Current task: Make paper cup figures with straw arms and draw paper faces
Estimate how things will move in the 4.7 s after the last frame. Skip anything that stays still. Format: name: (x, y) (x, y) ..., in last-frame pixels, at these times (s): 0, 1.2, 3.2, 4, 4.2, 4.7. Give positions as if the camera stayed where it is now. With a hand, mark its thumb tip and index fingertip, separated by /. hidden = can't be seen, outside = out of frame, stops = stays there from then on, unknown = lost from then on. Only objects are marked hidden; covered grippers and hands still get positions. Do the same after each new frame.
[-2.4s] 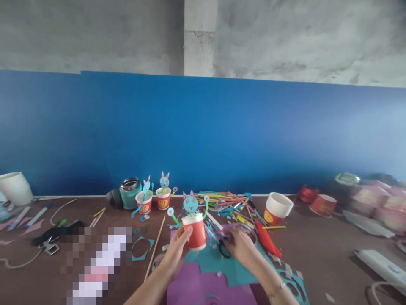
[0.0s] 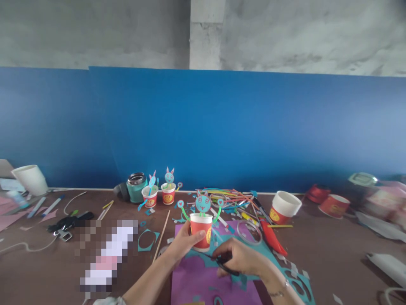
red paper cup figure with teal cat face and green straw arms: (201, 230) (194, 223) (197, 227) (195, 228) (197, 226) (204, 213)
black-handled scissors: (219, 260) (225, 244) (229, 235) (229, 235) (229, 235) hidden
left hand: (205, 232)/(204, 226) (201, 226)/(195, 213) (184, 211)/(186, 206) (193, 220)/(190, 206) (191, 217)/(189, 206) (189, 214)/(185, 205)
right hand: (218, 277)/(213, 267) (227, 250)/(224, 234) (196, 243)/(196, 222) (194, 242)/(193, 225) (195, 241)/(194, 222) (199, 223)/(201, 214)

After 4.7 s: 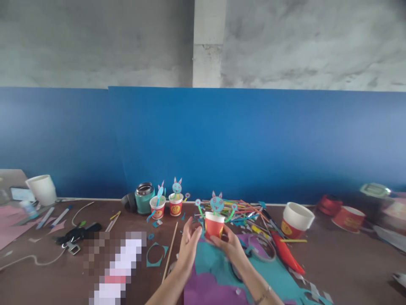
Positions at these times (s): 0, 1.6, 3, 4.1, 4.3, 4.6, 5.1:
red paper cup figure with teal cat face and green straw arms: (214, 225) (191, 199) (191, 200) (197, 198) (192, 200) (189, 199) (188, 199)
left hand: (200, 226)/(195, 216) (201, 233)/(201, 228) (199, 239)/(202, 229) stops
right hand: (210, 235)/(211, 226) (191, 206)/(196, 200) (186, 209)/(191, 208) (193, 204)/(201, 201) (191, 206)/(198, 201) (184, 207)/(195, 198) (187, 207)/(195, 202)

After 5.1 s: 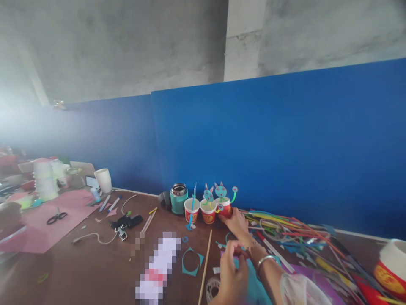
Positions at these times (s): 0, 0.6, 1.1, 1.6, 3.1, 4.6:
black-handled scissors: hidden (289, 296) (289, 296) (289, 296) (290, 294) outside
plain red and white paper cup: (395, 263) (395, 263) outside outside (233, 268) (243, 283)
left hand: (241, 257)/(245, 249) (243, 261)/(248, 251) (255, 268)/(261, 263) (227, 293)/(229, 258) (225, 263)/(207, 231) (239, 269)/(227, 248)
right hand: (221, 215)/(230, 210) (269, 228)/(264, 222) unknown

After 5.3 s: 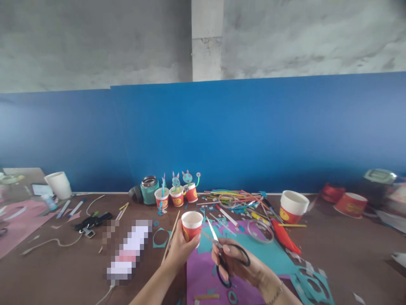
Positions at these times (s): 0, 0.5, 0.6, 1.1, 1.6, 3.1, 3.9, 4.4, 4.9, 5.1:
black-handled scissors: (221, 249) (219, 249) (219, 248) (219, 249) (219, 250) (218, 249) (217, 262) (217, 249) (218, 256) (217, 249)
left hand: (200, 234)/(193, 221) (199, 235)/(195, 223) (199, 235)/(192, 218) (193, 233)/(193, 236) (193, 232)/(196, 232) (193, 227)/(193, 236) (193, 230)/(194, 235) (194, 231)/(178, 209) (196, 235)/(189, 213) (196, 233)/(186, 212)
right hand: (223, 247)/(216, 256) (218, 248)/(215, 258) (220, 247)/(215, 257) (220, 247)/(216, 255) (219, 249)/(215, 256) (216, 238)/(212, 253) (209, 267)/(211, 262) (215, 246)/(212, 254) (211, 269)/(211, 260) (220, 260)/(212, 251)

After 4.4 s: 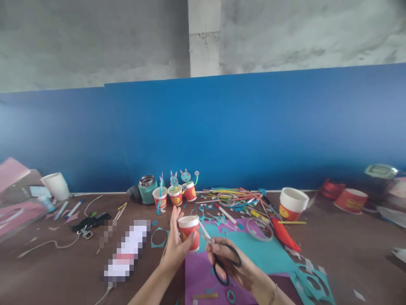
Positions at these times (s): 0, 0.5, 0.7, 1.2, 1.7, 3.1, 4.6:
black-handled scissors: (214, 250) (216, 256) (216, 248) (226, 241) (225, 242) (222, 235) (222, 235)
plain red and white paper cup: (189, 232) (191, 229) (189, 227) (191, 228) (206, 246) (187, 226) (199, 235)
long wooden stick: (175, 216) (175, 216) (175, 216) (175, 216) (175, 216) (164, 220) (233, 262)
left hand: (192, 231)/(176, 208) (195, 234)/(187, 212) (194, 232)/(184, 211) (196, 231)/(188, 216) (208, 245)/(210, 238) (191, 236)/(179, 216) (208, 251)/(203, 226)
right hand: (213, 246)/(210, 254) (209, 269)/(209, 260) (218, 260)/(211, 251) (224, 252)/(226, 236) (227, 257)/(222, 237) (184, 216)/(186, 217) (214, 247)/(204, 241)

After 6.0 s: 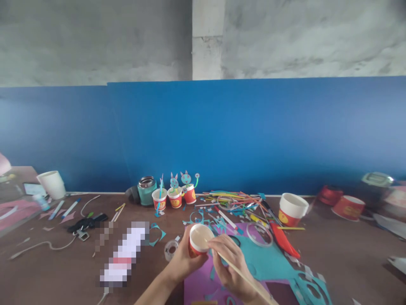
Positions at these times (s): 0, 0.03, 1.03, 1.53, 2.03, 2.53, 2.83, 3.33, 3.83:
plain red and white paper cup: (200, 240) (201, 240) (200, 236) (200, 238) (219, 259) (198, 238) (202, 242) (198, 239) (196, 238)
long wooden stick: (237, 270) (237, 270) (226, 260) (204, 241) (213, 260) (216, 229) (221, 231) stops
left hand: (207, 256)/(202, 228) (207, 255)/(202, 228) (203, 247)/(193, 220) (209, 253)/(196, 223) (220, 286)/(219, 242) (210, 249)/(202, 232) (211, 257)/(204, 232) (208, 250)/(201, 230) (207, 248)/(199, 229)
right hand: (216, 253)/(206, 246) (216, 253)/(206, 246) (217, 249)/(211, 246) (236, 227)/(226, 237) (218, 230)/(217, 241) (229, 219)/(230, 226) (233, 217)/(231, 226) stops

